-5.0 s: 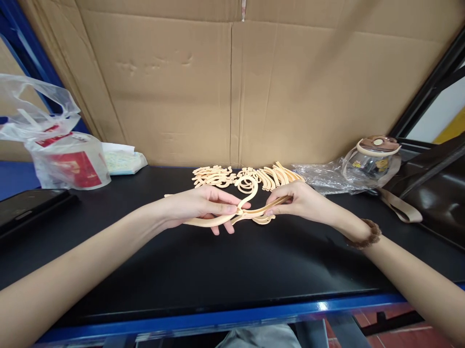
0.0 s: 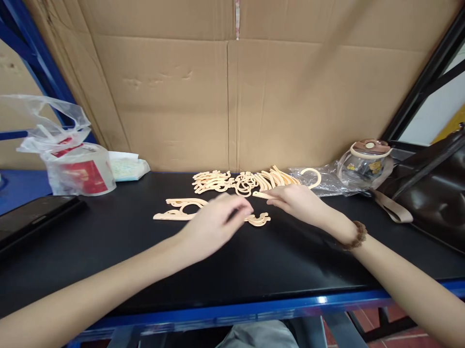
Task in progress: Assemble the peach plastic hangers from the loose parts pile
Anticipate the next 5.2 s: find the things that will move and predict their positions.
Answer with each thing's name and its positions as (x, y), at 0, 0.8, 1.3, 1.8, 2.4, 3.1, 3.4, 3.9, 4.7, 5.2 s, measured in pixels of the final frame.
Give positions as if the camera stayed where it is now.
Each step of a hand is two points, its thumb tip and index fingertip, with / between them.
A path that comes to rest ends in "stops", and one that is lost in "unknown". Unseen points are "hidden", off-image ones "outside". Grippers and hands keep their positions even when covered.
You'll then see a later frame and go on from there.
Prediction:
peach folding hanger with hook: (308, 188) (304, 186) (301, 185) (296, 186) (287, 189) (283, 191) (252, 209) (251, 212) (265, 201) (269, 195)
peach notched hanger end piece: (255, 219) (222, 204) (228, 191) (231, 202) (233, 204) (237, 208) (237, 209) (236, 211) (246, 187) (248, 187)
right hand: (269, 200)/(263, 200) (268, 200)/(261, 200) (265, 203)/(255, 198) (262, 206)/(250, 198) (259, 213)/(245, 202) (259, 215)/(244, 208) (258, 216)/(243, 211) (257, 216)/(242, 209) (267, 207)/(266, 202) (263, 204)/(266, 181)

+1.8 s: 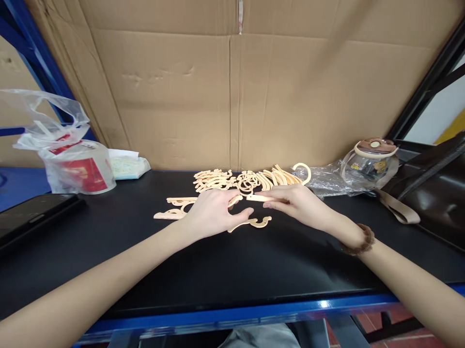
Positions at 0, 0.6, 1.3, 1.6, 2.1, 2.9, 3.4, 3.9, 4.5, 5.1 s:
peach folding hanger with hook: (301, 185) (291, 188) (287, 190) (255, 208) (254, 211) (268, 200) (273, 194) (266, 194) (259, 205) (254, 208)
peach notched hanger end piece: (234, 201) (237, 203) (240, 207) (240, 208) (239, 210) (250, 185) (251, 186) (244, 184) (235, 185) (230, 178)
left hand: (252, 209)/(228, 212) (257, 209)/(230, 214) (254, 212)/(232, 219) (252, 213)/(231, 217) (252, 215)/(232, 218) (234, 198)/(247, 206) (245, 198)/(252, 178) (239, 189)/(244, 190) (226, 183)/(228, 187) (241, 183)/(240, 188)
right hand: (266, 205)/(253, 197) (263, 212)/(248, 201) (262, 215)/(247, 208) (262, 216)/(246, 210) (261, 216)/(244, 209) (270, 206)/(269, 201) (266, 204)/(270, 180) (268, 198)/(272, 191) (260, 212)/(256, 191) (258, 212)/(250, 190)

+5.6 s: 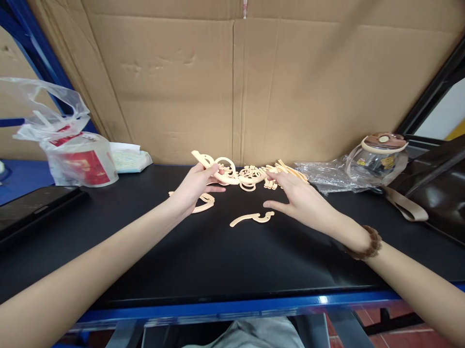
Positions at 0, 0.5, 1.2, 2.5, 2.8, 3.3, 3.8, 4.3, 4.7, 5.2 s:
peach folding hanger with hook: (234, 181) (231, 193) (213, 213) (254, 210) (267, 207) (263, 207) (218, 208) (218, 210) stops
peach notched hanger end piece: (253, 217) (254, 218) (278, 229) (285, 228) (287, 238) (281, 228) (284, 206) (277, 214) (288, 221) (292, 232)
left hand: (222, 165)/(224, 170) (221, 171)/(220, 175) (225, 196)/(218, 196) (256, 217)/(254, 216) (263, 213)/(256, 212) (261, 213)/(254, 212) (257, 216)/(259, 219) (266, 219)/(262, 220) (261, 221)/(262, 218) (266, 218)/(268, 215)
right hand: (266, 203)/(261, 179) (272, 213)/(268, 220) (267, 215)/(272, 219) (288, 241)/(281, 227) (288, 225)/(276, 224) (292, 232)/(278, 229) (281, 202)/(278, 209) (280, 223)/(276, 222) (276, 227)/(275, 225) (267, 240)/(275, 242)

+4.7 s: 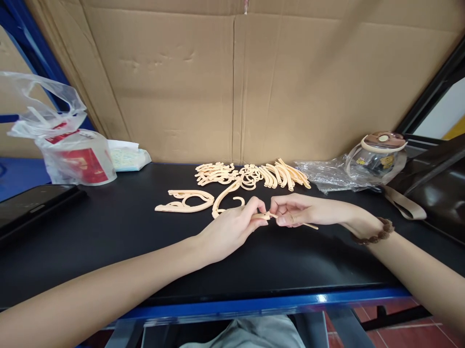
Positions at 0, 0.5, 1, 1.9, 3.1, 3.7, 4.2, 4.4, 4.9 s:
peach folding hanger with hook: (218, 211) (221, 211) (228, 200) (223, 201) (226, 204) (225, 206) (231, 206) (231, 208) (230, 210)
peach notched hanger end piece: (291, 220) (294, 231) (290, 206) (292, 216) (293, 231) (291, 236) (306, 219) (306, 213) (285, 226)
left hand: (262, 220)/(263, 218) (267, 217)/(269, 215) (270, 210)/(265, 210) (269, 211)/(263, 213) (270, 226)/(270, 229) (273, 235)/(272, 236) (267, 229)/(274, 224) (266, 225)/(275, 224) (273, 234)/(279, 228)
right hand: (277, 226)/(276, 224) (269, 239)/(276, 241) (278, 200)/(285, 212) (280, 214)/(288, 224) (279, 226)/(293, 243) (280, 234)/(293, 252) (298, 234)/(308, 234) (302, 226)/(300, 223) (283, 224)/(279, 225)

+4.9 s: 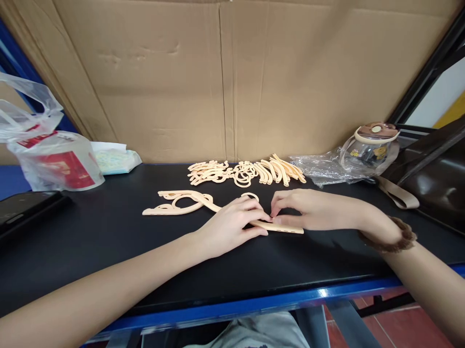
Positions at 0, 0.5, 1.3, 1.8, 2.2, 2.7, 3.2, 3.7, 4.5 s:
peach folding hanger with hook: (224, 209) (281, 233) (272, 241) (199, 197) (183, 199) (184, 197) (184, 197) (185, 192) (183, 189)
peach notched hanger end piece: (280, 222) (245, 226) (248, 233) (187, 203) hidden hidden hidden hidden hidden
left hand: (268, 232)/(274, 225) (255, 244)/(265, 201) (266, 256)/(265, 221) (200, 214)/(205, 190) (181, 213)/(189, 192) (179, 216)/(191, 190) (176, 214)/(189, 191) (176, 209)/(188, 178) (201, 169)/(206, 168)
right hand: (278, 220)/(274, 222) (286, 203)/(276, 203) (265, 236)/(252, 237) (268, 203)/(259, 207) (266, 208)/(258, 212) (265, 209)/(257, 214) (266, 210)/(258, 213) (267, 211)/(260, 211) (254, 183)/(254, 182)

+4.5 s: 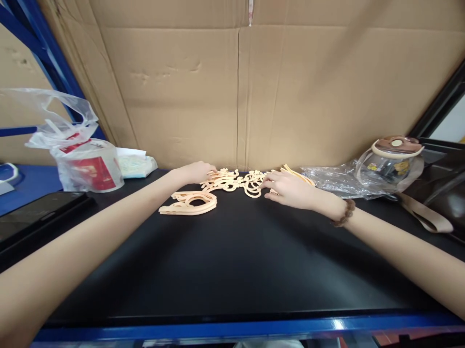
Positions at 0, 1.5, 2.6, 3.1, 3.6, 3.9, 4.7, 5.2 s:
pair of peach notched hanger end pieces: (211, 178) (251, 215) (264, 249) stops
peach hanger hook: hidden (272, 193) (269, 237) stops
pair of curved peach hanger arms: hidden hidden (281, 182) (278, 184) (280, 187) (283, 183) (284, 202) (268, 216)
left hand: (213, 177)/(218, 176) (236, 209)/(238, 212) (259, 203)/(259, 202) (261, 206)/(259, 200) (286, 209)/(285, 198) (297, 203)/(292, 193) (291, 214)/(281, 224) (260, 228)/(263, 224)
right hand: (266, 193)/(265, 192) (277, 200)/(279, 204) (279, 185)/(281, 187) (278, 206)/(279, 203) (290, 191)/(288, 198) (292, 190)/(287, 195) (289, 192)/(283, 189) (277, 216)/(271, 217)

